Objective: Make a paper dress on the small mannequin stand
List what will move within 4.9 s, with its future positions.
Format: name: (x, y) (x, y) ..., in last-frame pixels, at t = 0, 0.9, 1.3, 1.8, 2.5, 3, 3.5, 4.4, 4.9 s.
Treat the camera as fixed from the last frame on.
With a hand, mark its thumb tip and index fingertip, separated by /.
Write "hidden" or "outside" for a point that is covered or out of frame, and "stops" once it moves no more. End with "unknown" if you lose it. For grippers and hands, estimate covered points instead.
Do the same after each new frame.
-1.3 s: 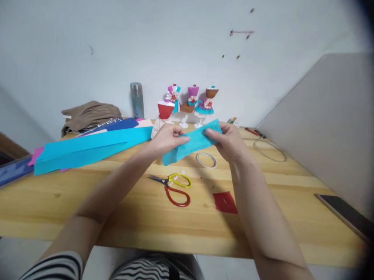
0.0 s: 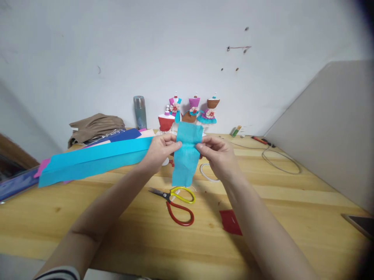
small turquoise crepe paper piece: (187, 153) (198, 166) (200, 167) (199, 165) (199, 166) (188, 166) (189, 165) (191, 165) (190, 157)
left hand: (185, 144)/(183, 145) (155, 141)/(155, 144) (133, 145)/(131, 140) unknown
right hand: (194, 146)/(198, 145) (202, 143)/(205, 146) (205, 142)/(207, 145) (205, 142)/(206, 146) (205, 141)/(206, 145) (192, 150)/(197, 148) (194, 149)/(196, 142) (192, 145)/(200, 149) (189, 149)/(198, 154)

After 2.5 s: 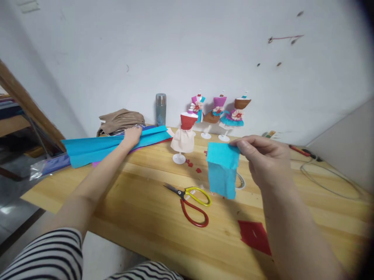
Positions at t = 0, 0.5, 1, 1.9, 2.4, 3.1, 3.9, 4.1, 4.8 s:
small turquoise crepe paper piece: (223, 167) (211, 166) (212, 165) (213, 166) (213, 157) (208, 155) (209, 148) (213, 148) (213, 157)
long turquoise crepe paper strip: (117, 145) (122, 153) stops
left hand: (138, 134)/(140, 132) (164, 155)/(163, 154) (220, 151)/(211, 152) (217, 149)/(210, 156) (214, 155)/(208, 153) (211, 149)/(206, 154) (201, 148)/(200, 148) (199, 152)/(196, 151) (206, 157)/(205, 155)
right hand: (233, 142)/(234, 146) (218, 149)/(223, 149) (221, 148)/(223, 142) (217, 145)/(225, 150) (213, 149)/(223, 155) (212, 154)/(215, 137) (229, 150)/(229, 150) (236, 145)/(235, 145) (212, 152)/(220, 157)

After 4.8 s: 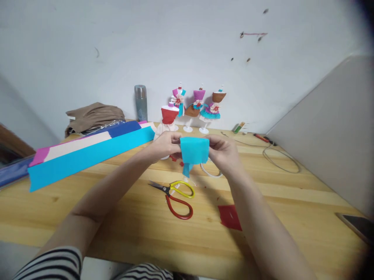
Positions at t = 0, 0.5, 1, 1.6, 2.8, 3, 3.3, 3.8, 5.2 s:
small turquoise crepe paper piece: (193, 152) (192, 154) (193, 156) (189, 157) (189, 152) (188, 151) (189, 149) (188, 151) (184, 150)
left hand: (187, 152)/(186, 150) (186, 149)/(182, 145) (191, 134)/(187, 145) (192, 141)/(185, 150) (194, 146)/(189, 149) (195, 146)/(189, 147) (194, 146)/(189, 147) (192, 141)/(187, 146) (184, 136)/(183, 140)
right hand: (193, 146)/(200, 151) (199, 141)/(200, 139) (205, 143)/(204, 143) (188, 147)/(196, 151) (188, 147)/(195, 153) (188, 148)/(192, 152) (188, 147)/(193, 151) (188, 148)/(192, 154) (185, 163)/(193, 165)

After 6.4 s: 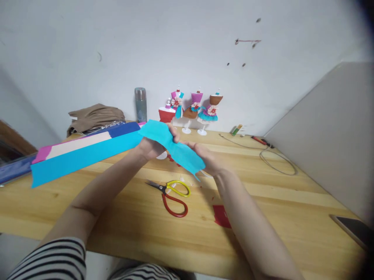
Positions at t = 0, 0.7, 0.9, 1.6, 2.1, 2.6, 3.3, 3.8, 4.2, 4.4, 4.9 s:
small turquoise crepe paper piece: (172, 145) (181, 144) (187, 147) (167, 165) (161, 171) (151, 177) (138, 165) (142, 169) (147, 182) (149, 182) (139, 170)
scissors with red and yellow handles: (171, 194) (171, 194) (171, 194) (171, 194) (171, 194) (171, 194) (175, 187) (170, 187) (172, 187) (173, 190) (169, 202)
left hand: (174, 124)/(173, 135) (169, 111)/(181, 135) (172, 115)/(180, 139) (147, 164)/(143, 166) (146, 162)/(148, 162) (153, 175)/(154, 174) (143, 168)/(141, 163) (149, 174)/(149, 168) (156, 183)/(158, 180) (153, 177)/(153, 174) (139, 164)/(140, 159)
right hand: (196, 145)/(181, 150) (202, 146)/(208, 149) (207, 143)/(212, 148) (181, 164)/(193, 168) (177, 177)/(181, 180) (170, 183)/(173, 192) (174, 189)/(173, 179) (159, 195)/(169, 174) (159, 193)/(169, 177) (169, 188)/(169, 181) (168, 198)/(158, 197)

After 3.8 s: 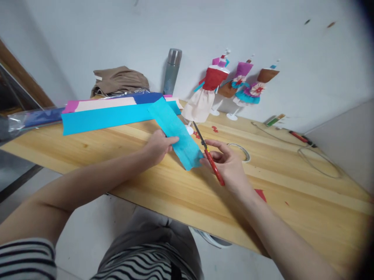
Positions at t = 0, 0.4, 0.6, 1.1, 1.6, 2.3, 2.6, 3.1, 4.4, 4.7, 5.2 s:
small turquoise crepe paper piece: (176, 133) (181, 147) (182, 148) (177, 130) (178, 132) (177, 134) (178, 136) (177, 135) (176, 134) (178, 136) (179, 138)
scissors with red and yellow handles: (208, 156) (209, 156) (215, 157) (210, 168) (205, 171) (203, 170) (203, 170) (205, 169) (202, 167) (205, 168) (207, 169)
left hand: (185, 138)/(182, 134) (193, 148)/(191, 147) (188, 142)/(186, 141) (182, 121)/(177, 120) (182, 125)/(179, 123) (183, 126)/(179, 124) (183, 127)/(180, 126) (183, 127)/(179, 126) (187, 136)/(183, 131) (188, 138)/(186, 129) (188, 141)/(187, 132)
right hand: (195, 160)/(204, 144) (195, 159)/(202, 148) (214, 153)/(204, 150) (213, 163)/(191, 163) (200, 171)/(187, 167) (195, 171)/(186, 167) (195, 171)/(187, 168) (198, 171)/(188, 166) (189, 170)/(192, 171) (198, 170)/(191, 170) (204, 167)/(189, 167)

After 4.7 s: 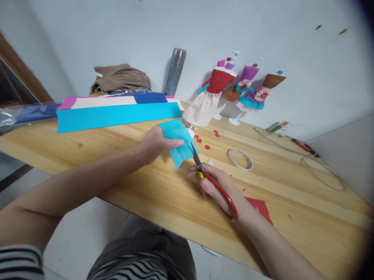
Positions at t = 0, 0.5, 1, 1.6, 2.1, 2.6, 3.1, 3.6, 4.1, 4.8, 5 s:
small turquoise crepe paper piece: (178, 140) (180, 142) (182, 144) (183, 146) (183, 146) (182, 146) (181, 143) (183, 146) (184, 147) stops
scissors with red and yellow handles: (206, 177) (208, 178) (208, 180) (207, 181) (207, 182) (207, 179) (209, 183) (209, 183) (209, 183) (210, 185) (211, 185)
left hand: (190, 143)/(188, 133) (189, 146)/(188, 136) (189, 149)/(190, 141) (190, 152)/(193, 142) (189, 153)/(188, 145) (187, 132)/(185, 136) (185, 138)/(185, 136) (187, 142)/(181, 145) (188, 142)/(184, 143) stops
right hand: (198, 179)/(191, 177) (205, 177)/(189, 174) (204, 179)/(188, 176) (203, 180)/(188, 178) (200, 178)/(188, 180) (197, 177)/(190, 182) (205, 181)/(188, 179) (204, 179)/(191, 185) (198, 175)/(197, 187) (205, 181)/(194, 187) (209, 181)/(194, 187)

